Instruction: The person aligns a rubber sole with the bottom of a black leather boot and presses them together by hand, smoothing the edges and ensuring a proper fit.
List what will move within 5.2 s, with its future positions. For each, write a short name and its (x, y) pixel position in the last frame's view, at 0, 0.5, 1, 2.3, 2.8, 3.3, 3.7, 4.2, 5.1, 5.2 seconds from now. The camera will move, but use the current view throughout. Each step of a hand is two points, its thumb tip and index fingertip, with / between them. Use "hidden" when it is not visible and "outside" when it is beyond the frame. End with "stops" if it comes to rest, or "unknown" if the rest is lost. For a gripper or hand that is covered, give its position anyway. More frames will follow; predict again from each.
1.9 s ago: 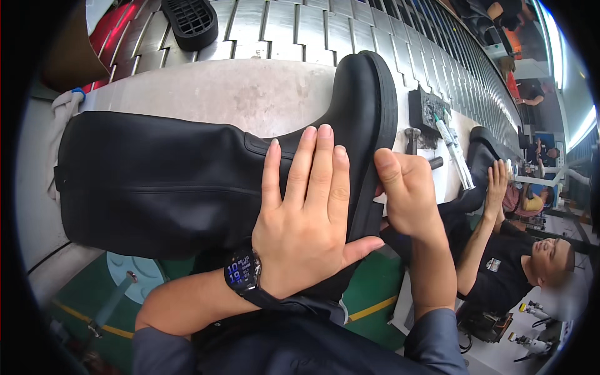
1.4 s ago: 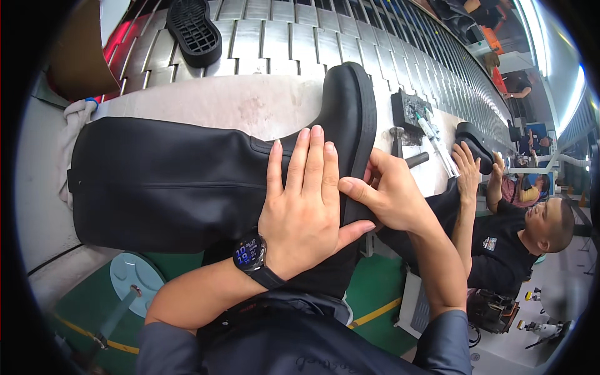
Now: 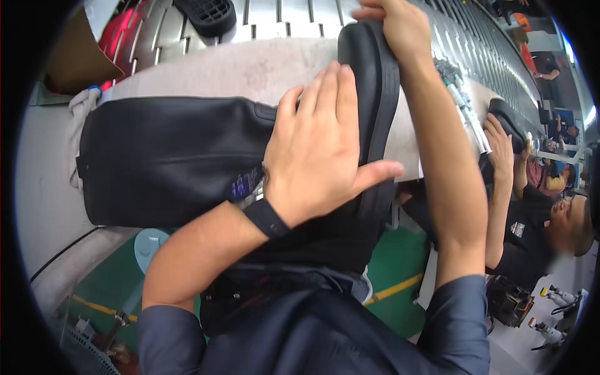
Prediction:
tall black leather boot with sole: (244, 155) (261, 166) (437, 90) (456, 21) (398, 106) (391, 44) (339, 159) (329, 174) (339, 191) (334, 191)
left hand: (388, 181)/(342, 79) (283, 223)/(309, 153) (376, 161)/(417, 34) (418, 42)/outside (481, 80)/(434, 2) (340, 188)/(328, 107) (225, 261)/(221, 180) (257, 283)/(218, 191) (143, 228)/(196, 184) (138, 227)/(196, 186)
right hand: (372, 7)/(361, 15) (392, 192)/(408, 136) (557, 120)/(507, 31) (528, 25)/(503, 7) (543, 87)/(490, 30) (513, 102)/(489, 73) (384, 230)/(370, 184) (357, 256)/(353, 194) (381, 259)/(364, 204) (391, 253)/(363, 207)

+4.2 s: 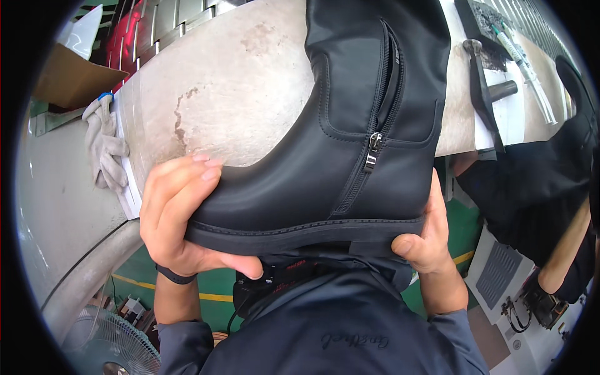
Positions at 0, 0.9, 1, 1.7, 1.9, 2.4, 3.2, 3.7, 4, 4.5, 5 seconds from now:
tall black leather boot with sole: (356, 131) (336, 188) (326, 188) (260, 253) (284, 266) (305, 334) (315, 256) (331, 269) (325, 272) (276, 306) hidden
left hand: (272, 270)/(212, 170) (134, 225)/(197, 163) (131, 224)/(197, 165) (126, 193)/(180, 175) (132, 274)/(188, 192) (127, 231)/(134, 170) (254, 217)/(207, 141) (224, 164)/(224, 104) (138, 61)/(234, 96) (139, 108)/(210, 129) (247, 174)/(233, 171)
right hand: (395, 241)/(395, 154) (426, 244)/(408, 167) (438, 238)/(407, 172) (408, 329)/(425, 210) (419, 331)/(430, 232) (412, 282)/(383, 213) (334, 234)/(338, 199) (341, 260)/(348, 220) (388, 298)/(393, 245) (447, 344)/(452, 266) unknown

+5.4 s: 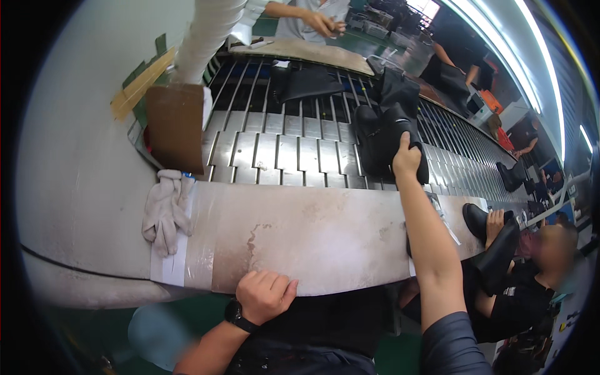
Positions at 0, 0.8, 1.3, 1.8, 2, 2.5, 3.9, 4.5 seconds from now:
left hand: (292, 279)/(283, 284) (274, 266)/(266, 271) (264, 263)/(257, 268) (268, 266)/(262, 270) stops
right hand: (397, 131)/(402, 138) (328, 219)/(326, 219) (326, 259)/(325, 257) unknown

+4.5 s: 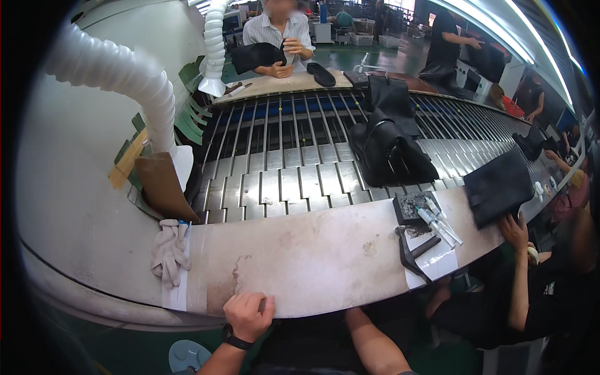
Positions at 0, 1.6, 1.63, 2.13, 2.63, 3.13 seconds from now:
black rubber sole: hidden (191, 186) (189, 184) (221, 173) (309, 227) (258, 268)
left hand: (270, 295)/(264, 299) (221, 179)/(208, 170) (213, 179)/(198, 172) (232, 184)/(201, 172) (327, 258)/(278, 197) (233, 297)/(232, 251)

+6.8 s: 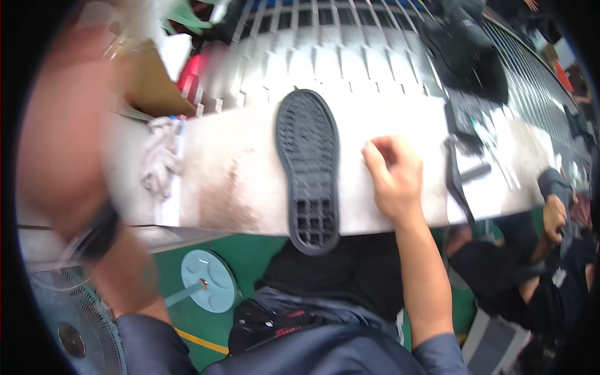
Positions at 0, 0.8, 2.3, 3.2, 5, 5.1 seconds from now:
black rubber sole: (308, 169) (308, 169) (308, 169) (308, 169) (298, 238) (297, 248)
black leather boot upper without sole: hidden (224, 27) (402, 301) (426, 322) (414, 291) (417, 291)
right hand: (370, 144)/(371, 144) (346, 171)/(352, 158) (443, 352)/(458, 307) (398, 349)/(417, 256) (441, 280)/(410, 251) (452, 280)/(411, 253)

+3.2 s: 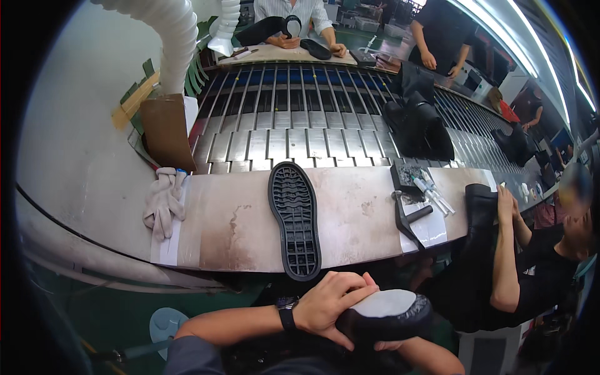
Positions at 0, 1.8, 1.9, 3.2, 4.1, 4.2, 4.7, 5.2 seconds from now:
black rubber sole: (294, 220) (269, 272) (269, 279) (281, 287) (295, 269) (303, 264) (309, 281) (308, 281)
black leather boot upper without sole: (386, 321) (373, 310) (375, 309) (348, 319) (323, 318) (322, 312) (321, 320) (320, 319)
left hand: (352, 342)/(374, 282) (252, 218)/(267, 215) (256, 236)/(269, 231) (261, 337)/(294, 253) (254, 334)/(316, 222) (267, 337)/(327, 224) (298, 333)/(336, 249) (300, 328)/(337, 247)
right hand: (370, 348)/(365, 275) (392, 294)/(363, 283) (402, 291)/(363, 283) (354, 323)/(336, 287) (310, 343)/(305, 290) stops

